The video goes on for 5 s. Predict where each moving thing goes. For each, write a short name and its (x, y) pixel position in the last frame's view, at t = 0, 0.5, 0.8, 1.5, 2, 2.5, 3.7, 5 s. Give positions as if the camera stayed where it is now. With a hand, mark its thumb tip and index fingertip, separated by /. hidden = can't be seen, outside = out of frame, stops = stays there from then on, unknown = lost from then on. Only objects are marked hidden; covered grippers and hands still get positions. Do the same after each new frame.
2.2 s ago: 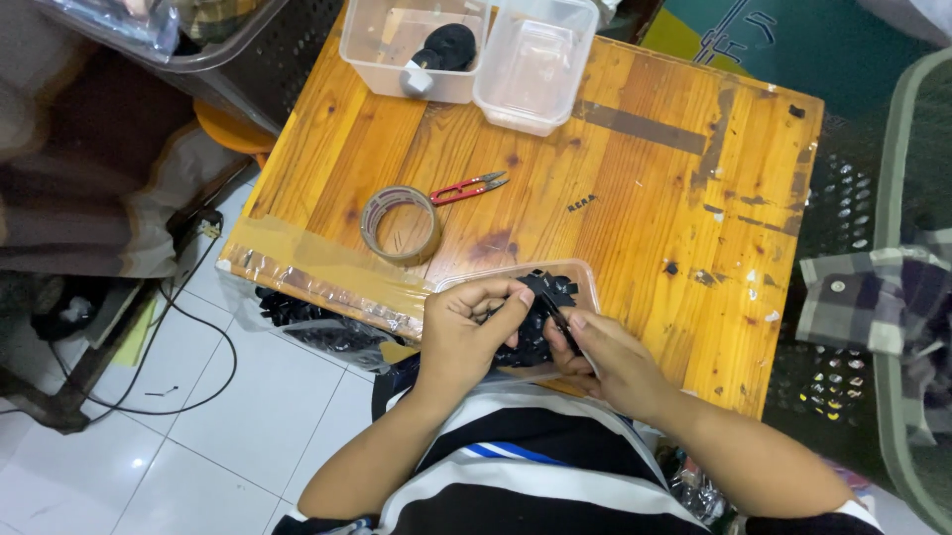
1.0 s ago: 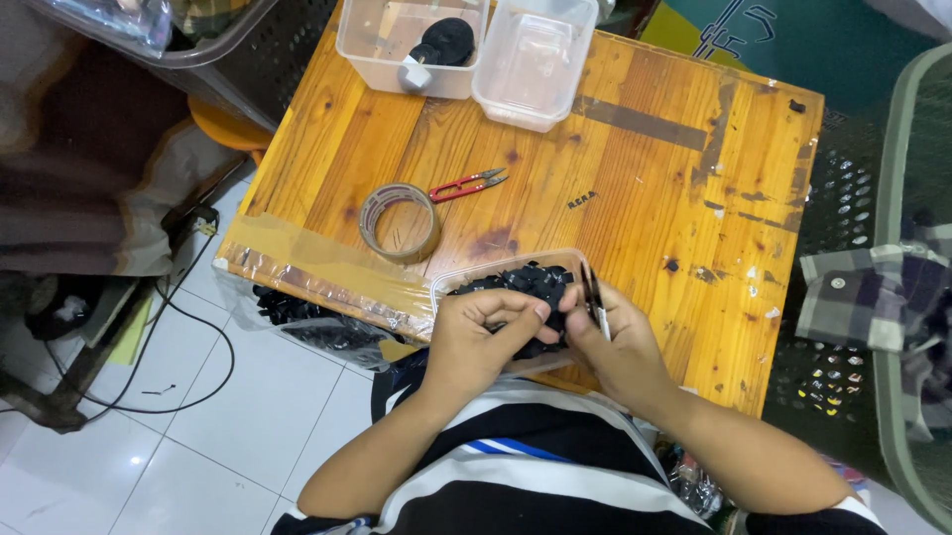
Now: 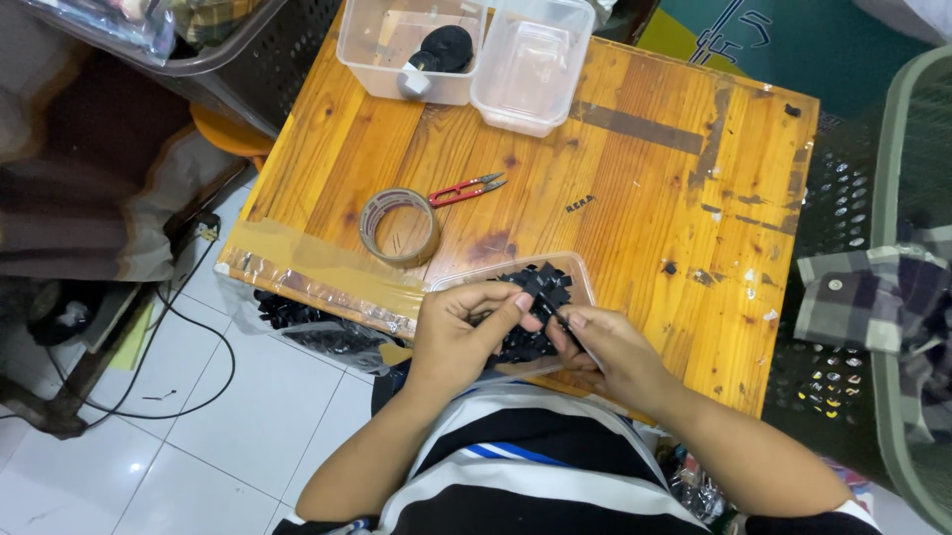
black-bladed thread snips with silver handle: (568, 330) (564, 327) (562, 326) (610, 294) (571, 331) (568, 335) (591, 316) (565, 327)
black label ribbon strip: (534, 296) (544, 306) (544, 309) (561, 315) (532, 297) (523, 293) (553, 324) (545, 311)
left hand: (528, 300)/(533, 294) (547, 309)/(551, 307) (547, 310)/(552, 308) (544, 328)/(549, 321) (524, 302)/(532, 301) (517, 293)/(525, 295) (544, 326)/(548, 324) (541, 316)/(547, 306)
right hand: (571, 313)/(551, 347) (567, 306)/(558, 355) (565, 306)/(560, 356) (576, 302)/(570, 300) (572, 317)/(548, 343) (568, 316)/(558, 354) (553, 326)/(550, 315) (571, 309)/(557, 352)

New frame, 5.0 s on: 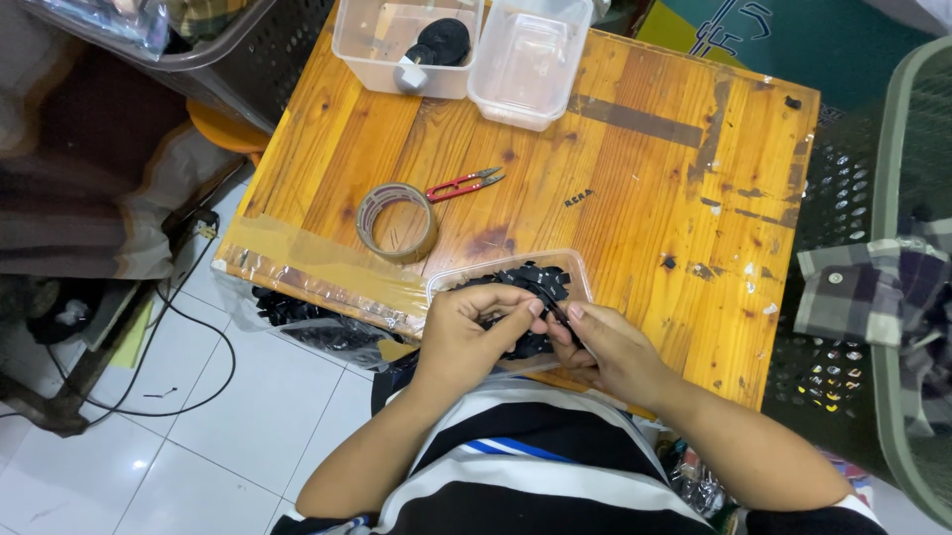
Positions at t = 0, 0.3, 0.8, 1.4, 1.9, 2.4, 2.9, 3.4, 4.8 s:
black-bladed thread snips with silver handle: (564, 321) (561, 318) (593, 302) (604, 288) (560, 320) (558, 319) (588, 304) (612, 281) (558, 311)
right hand: (570, 303)/(556, 346) (569, 300)/(560, 346) (559, 317)/(559, 299) (607, 282)/(575, 291) (571, 308)/(548, 348) (565, 305)/(556, 351) (545, 315)/(542, 305) (580, 286)/(571, 286) (572, 300)/(566, 347)

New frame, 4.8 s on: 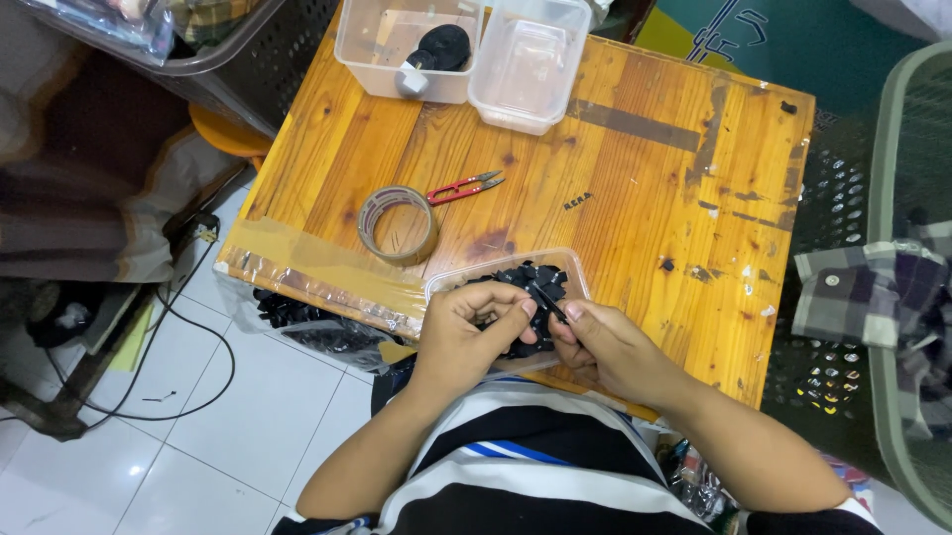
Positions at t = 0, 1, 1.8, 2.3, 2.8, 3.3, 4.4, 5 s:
black-bladed thread snips with silver handle: (556, 312) (588, 307) (563, 318) (560, 313) (558, 313) (559, 313) (606, 286) (559, 322)
black label ribbon strip: (538, 302) (530, 289) (536, 299) (541, 303) (540, 302) (540, 301) (558, 304) (534, 297)
left hand: (531, 309)/(540, 304) (521, 298)/(526, 291) (528, 303)/(534, 293) (535, 307)/(543, 300) (534, 308)/(542, 301) (534, 304)/(542, 298) (538, 319)/(549, 314) (524, 297)/(534, 299)
right hand: (570, 301)/(565, 348) (591, 292)/(564, 316) (566, 299)/(558, 343) (569, 300)/(560, 345) (567, 301)/(564, 344) (565, 299)/(562, 341) (584, 290)/(573, 296) (568, 310)/(549, 344)

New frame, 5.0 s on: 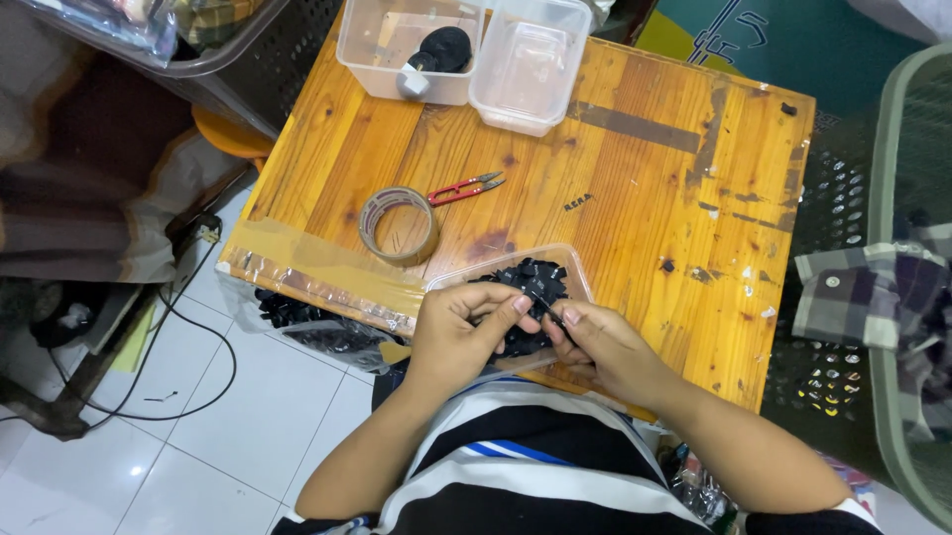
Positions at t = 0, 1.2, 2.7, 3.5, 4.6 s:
black-bladed thread snips with silver handle: (559, 322) (569, 321) (563, 323) (557, 316) (585, 309)
right hand: (568, 311)/(549, 345) (576, 303)/(550, 330) (571, 309)/(553, 349) (566, 304)/(565, 350) (585, 294)/(557, 323)

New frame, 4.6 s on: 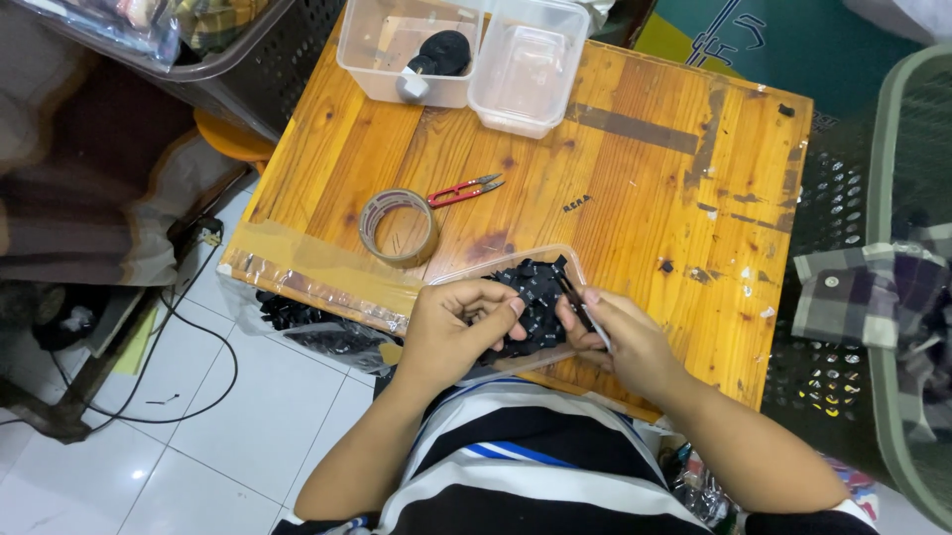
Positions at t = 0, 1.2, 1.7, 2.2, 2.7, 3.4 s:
black-bladed thread snips with silver handle: (583, 309) (578, 303) (609, 288) (603, 296) (590, 301) (560, 317)
black label ribbon strip: (528, 302) (532, 308) (552, 306) (555, 318) (534, 288) (541, 305)
left hand: (519, 309)/(527, 304) (525, 313)/(532, 314) (531, 319)/(541, 310) (545, 326)/(553, 319) (522, 303)/(527, 294) (530, 314)/(540, 304)
right hand: (583, 294)/(556, 324) (588, 286)/(567, 331) (570, 299)/(570, 297) (551, 302)/(553, 293) (600, 284)/(560, 315) (569, 298)/(565, 351)

